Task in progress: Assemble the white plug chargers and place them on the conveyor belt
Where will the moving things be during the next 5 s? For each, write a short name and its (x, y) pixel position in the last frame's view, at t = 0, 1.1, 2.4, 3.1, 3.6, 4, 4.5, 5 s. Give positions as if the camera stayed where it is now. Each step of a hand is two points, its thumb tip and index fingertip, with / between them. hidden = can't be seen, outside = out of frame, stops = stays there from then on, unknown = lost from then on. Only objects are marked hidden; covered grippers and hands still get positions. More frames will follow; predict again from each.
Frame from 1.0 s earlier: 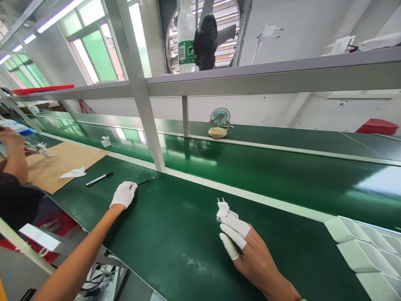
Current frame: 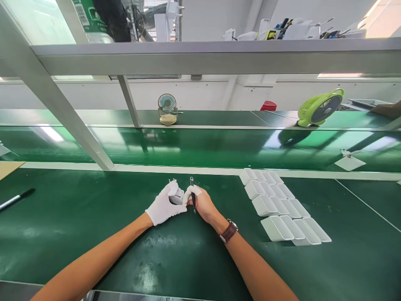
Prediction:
white plug charger: (177, 196) (147, 197) (152, 203) (153, 204) (155, 206) (154, 203) stops
black tweezers: (193, 196) (173, 193) (164, 206) (162, 207) (163, 205) (163, 204) (168, 200) (166, 198)
left hand: (184, 206)/(177, 181) (146, 182)/(155, 188) (154, 188)/(160, 194) (154, 190)/(160, 197) (154, 193)/(161, 198) (154, 188)/(159, 193) stops
right hand: (188, 184)/(188, 196) (165, 194)/(166, 193) (162, 211)/(152, 205) (160, 211)/(151, 209) (161, 210)/(151, 206) (159, 206)/(154, 205) (166, 203)/(160, 199) (165, 201)/(159, 198)

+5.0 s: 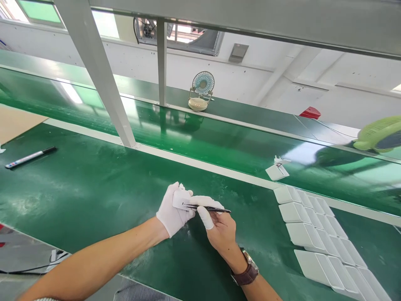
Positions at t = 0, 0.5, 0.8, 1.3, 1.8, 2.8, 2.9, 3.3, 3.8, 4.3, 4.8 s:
white plug charger: (182, 199) (194, 196) (195, 201) (195, 201) (193, 197) (188, 195) (187, 194) (186, 194) (184, 195) (183, 196) (187, 197)
black tweezers: (209, 208) (243, 197) (238, 204) (158, 184) (98, 158) stops
left hand: (181, 181)/(187, 190) (204, 212)/(197, 189) (194, 192)/(189, 174) (155, 171)/(161, 173) (98, 154)/(101, 158) (109, 156)/(107, 149) (132, 167)/(130, 156) (190, 209)/(192, 186) (189, 200)/(191, 191) (185, 202)/(191, 184) (192, 201)/(194, 185)
right hand: (200, 206)/(193, 200) (226, 188)/(222, 181) (220, 203)/(221, 187) (192, 218)/(206, 194) (191, 204)/(196, 182) (195, 204)/(193, 195) (193, 206)/(193, 198) (194, 210)/(197, 191) (197, 204)/(191, 198) (195, 203)/(189, 197) (202, 192)/(196, 191)

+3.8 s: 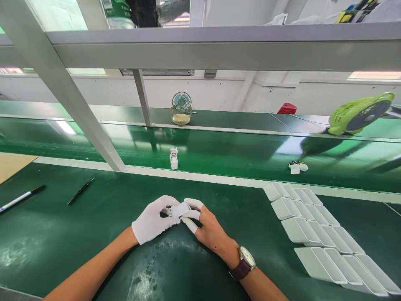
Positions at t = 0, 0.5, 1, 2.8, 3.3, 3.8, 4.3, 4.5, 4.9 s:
white plug charger: (179, 210) (180, 212) (184, 211) (138, 154) stops
white charger housing: (313, 263) (313, 263) (313, 263) (323, 265) (233, 195) (196, 194) (167, 194) (170, 199) (172, 200)
circuit board with white plug cap: (296, 167) (296, 167) (296, 167) (296, 167) (296, 167) (221, 152) (197, 171) (212, 216) (231, 239)
left hand: (178, 215)/(179, 205) (176, 217)/(180, 197) (181, 215)/(181, 198) (325, 277)/(324, 268) (244, 208)/(238, 206) unknown
right hand: (186, 217)/(179, 213) (184, 217)/(177, 212) (187, 204)/(183, 204) (208, 208)/(209, 211) unknown

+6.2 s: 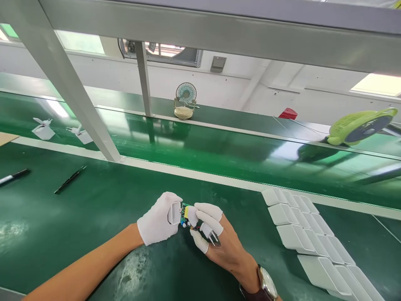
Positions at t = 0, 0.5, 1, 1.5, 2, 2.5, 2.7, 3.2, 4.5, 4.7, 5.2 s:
white charger housing: (175, 213) (175, 217) (176, 218) (176, 218) (176, 218) (176, 217) (173, 214) (179, 227) (179, 207) (177, 215) (176, 213)
circuit board with white plug cap: (194, 219) (186, 219) (183, 218) (183, 218) (182, 218) (185, 221) (180, 217) hidden (176, 198) hidden hidden
left hand: (173, 216)/(182, 200) (172, 222)/(183, 201) (172, 221)/(184, 201) (170, 222)/(184, 202) (172, 221)/(184, 203) (180, 222)/(186, 204) (179, 217)/(184, 207) (175, 214)/(186, 208) (162, 201)/(165, 183) (166, 208)/(167, 185) (171, 207)/(176, 199)
right hand: (198, 227)/(197, 211) (193, 227)/(189, 211) (192, 227)/(186, 208) (191, 226)/(186, 205) (189, 227)/(184, 205) (183, 232)/(189, 207) (184, 233)/(185, 207) (190, 226)/(179, 218) (188, 216)/(180, 208) (185, 214)/(175, 205) (183, 214)/(176, 204)

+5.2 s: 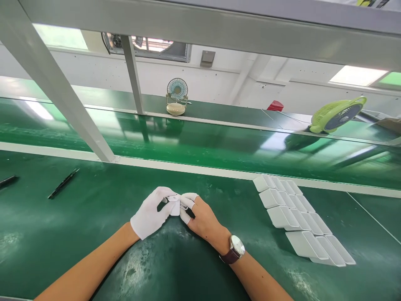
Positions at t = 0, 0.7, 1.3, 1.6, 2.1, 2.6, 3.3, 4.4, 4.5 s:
white charger housing: (175, 206) (183, 201) (184, 206) (183, 207) (180, 213) (181, 212) (176, 200) (171, 201) (172, 200)
circuit board with white plug cap: hidden hidden hidden hidden hidden hidden (187, 185) (170, 196) (170, 196)
left hand: (170, 201)/(175, 193) (179, 211)/(179, 190) (180, 212)/(181, 192) (180, 212)/(182, 193) (170, 200)/(178, 197) (169, 200)/(180, 195) (165, 199)/(175, 189) (182, 209)/(179, 201) (181, 207)/(177, 203)
right hand: (182, 207)/(175, 198) (186, 196)/(177, 199) (186, 197)/(176, 202) (185, 196)/(176, 201) (183, 200)/(178, 203) (183, 198)/(177, 202) (186, 202)/(185, 194) (187, 210)/(178, 201) (189, 208)/(184, 196)

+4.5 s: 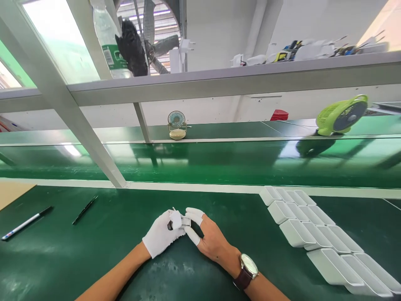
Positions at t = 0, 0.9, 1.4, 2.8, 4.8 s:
white charger housing: (180, 222) (149, 169) (149, 169) hidden hidden
circuit board with white plug cap: (176, 218) (145, 165) (145, 165) hidden hidden
white charger housing: (329, 268) hidden hidden hidden (203, 188)
left hand: (183, 226)/(179, 222) (174, 191)/(173, 189) (192, 201)/(193, 201) (185, 194)/(184, 194) (206, 194)/(200, 193)
right hand: (189, 226)/(183, 213) (190, 231)/(181, 228) (193, 224)/(189, 225) (187, 218)/(185, 221) unknown

